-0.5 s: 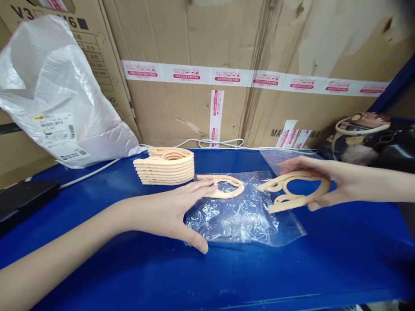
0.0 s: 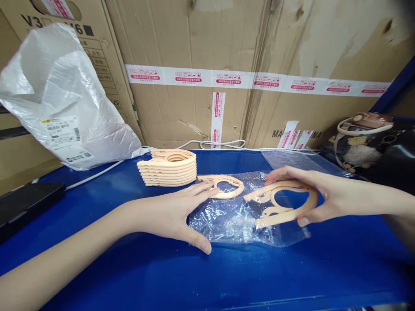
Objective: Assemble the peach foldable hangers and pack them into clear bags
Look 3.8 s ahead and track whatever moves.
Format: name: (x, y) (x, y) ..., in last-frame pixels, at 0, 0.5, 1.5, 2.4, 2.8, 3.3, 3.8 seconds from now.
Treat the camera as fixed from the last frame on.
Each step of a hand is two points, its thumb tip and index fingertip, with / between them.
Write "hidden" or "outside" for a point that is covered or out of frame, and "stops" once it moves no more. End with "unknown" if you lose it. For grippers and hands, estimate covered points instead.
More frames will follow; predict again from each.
clear plastic bag: (243, 212) (243, 211) (247, 218) (248, 224) stops
peach foldable hanger: (283, 203) (251, 212) (226, 226) (225, 231) stops
peach foldable hanger: (170, 156) (170, 156) (170, 156) (171, 156) (232, 183) (241, 192) (240, 191)
left hand: (206, 251)/(218, 188) (215, 242)/(219, 190) (218, 247)/(224, 194) (170, 165)/(173, 143) (227, 207)/(229, 163) (237, 225)/(234, 165) (239, 221)/(234, 168)
right hand: (297, 216)/(270, 177) (280, 226)/(251, 178) (268, 174)/(254, 159) (268, 174)/(266, 144) (272, 185)/(258, 158) (267, 190)/(253, 160) (268, 191)/(253, 156)

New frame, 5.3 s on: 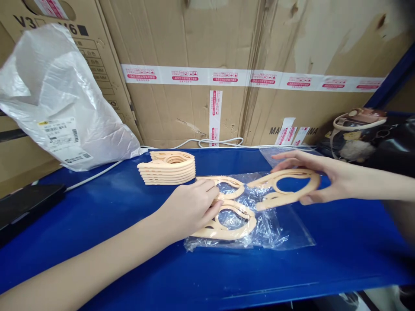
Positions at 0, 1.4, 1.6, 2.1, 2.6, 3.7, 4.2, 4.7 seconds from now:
left hand: (221, 200)/(214, 205) (192, 188)/(186, 198) (194, 203)/(189, 208) (202, 203)/(195, 202) (197, 195)/(195, 203) (194, 194)/(199, 199) (193, 193)/(196, 201) (198, 196)/(194, 201)

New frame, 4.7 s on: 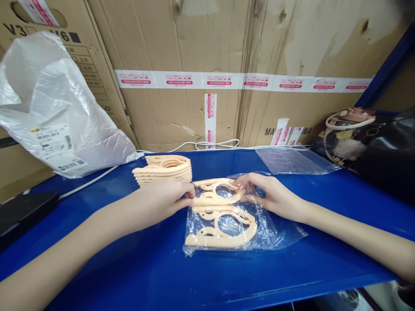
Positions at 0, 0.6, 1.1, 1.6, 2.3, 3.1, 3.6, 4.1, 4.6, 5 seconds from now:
left hand: (194, 200)/(190, 206) (199, 180)/(204, 179) (198, 177)/(204, 181) (194, 176)/(202, 182) (199, 175)/(200, 182) (202, 178)/(207, 182) (199, 175)/(200, 182) (195, 195)/(189, 203) (192, 194)/(187, 204) (189, 199)/(178, 210)
right hand: (242, 197)/(235, 189) (243, 196)/(233, 183) (243, 195)/(231, 183) (241, 194)/(231, 182) (242, 194)/(233, 178) (241, 193)/(234, 174) (240, 194)/(233, 177) stops

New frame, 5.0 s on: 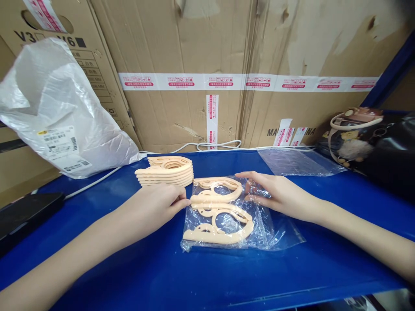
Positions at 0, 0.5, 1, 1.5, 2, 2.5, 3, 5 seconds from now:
peach foldable hanger: (167, 164) (167, 164) (167, 164) (171, 156) (235, 191) (244, 205) (250, 204) (255, 215)
left hand: (190, 200)/(180, 211) (191, 202)/(180, 215) (167, 165)/(169, 150) (171, 167)/(173, 146) (233, 217)/(231, 164) (246, 228)/(238, 174) (254, 231)/(244, 183) (188, 235)/(177, 250)
right hand: (247, 199)/(235, 178) (248, 204)/(232, 184) (258, 183)/(245, 178) (263, 173)/(253, 166) (255, 188)/(249, 195) (252, 227)/(236, 176) (258, 233)/(237, 178) (275, 233)/(248, 188)

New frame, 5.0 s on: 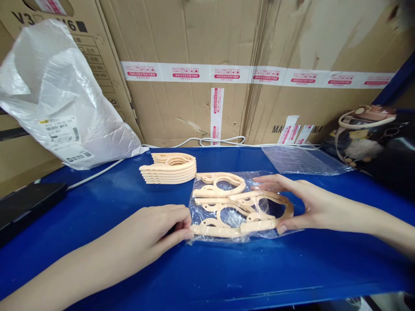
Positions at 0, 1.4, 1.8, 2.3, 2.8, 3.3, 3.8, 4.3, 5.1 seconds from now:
peach foldable hanger: (261, 212) (232, 217) (227, 218) (225, 217) (222, 216) (229, 209) stops
peach foldable hanger: (170, 161) (170, 161) (170, 161) (170, 161) (170, 161) (170, 161) (172, 160) (172, 159) (257, 166)
left hand: (191, 229)/(180, 243) (194, 228)/(182, 241) (191, 234)/(183, 238) (188, 233)/(181, 243) (191, 230)/(187, 203) (208, 222)/(212, 190) (168, 163)/(171, 142) (171, 162)/(177, 144) (237, 214)/(228, 152)
right hand: (280, 230)/(254, 184) (268, 225)/(246, 188) (264, 221)/(241, 186) (257, 218)/(238, 192) (254, 219)/(238, 192) (260, 211)/(244, 190) (261, 204)/(241, 182) (287, 162)/(263, 157) (262, 181)/(255, 147)

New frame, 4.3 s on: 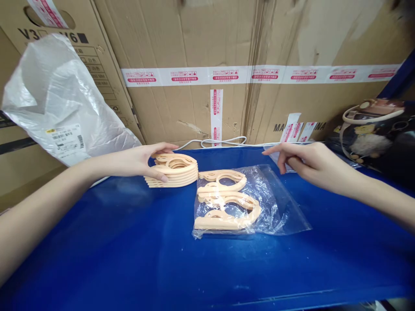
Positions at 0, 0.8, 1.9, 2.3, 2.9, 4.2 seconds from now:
peach foldable hanger: (173, 162) (259, 167) (254, 186) (253, 190) (236, 190) (231, 189)
left hand: (173, 165)/(178, 147) (239, 217)/(228, 154) (232, 218)/(227, 182) (233, 219)/(244, 193) (235, 224)/(251, 201) (249, 237)/(264, 209)
right hand: (289, 162)/(265, 158) (264, 182)/(255, 148) (273, 200)/(256, 167) (273, 205)/(253, 169) (262, 202)/(246, 170) (274, 173)/(285, 168)

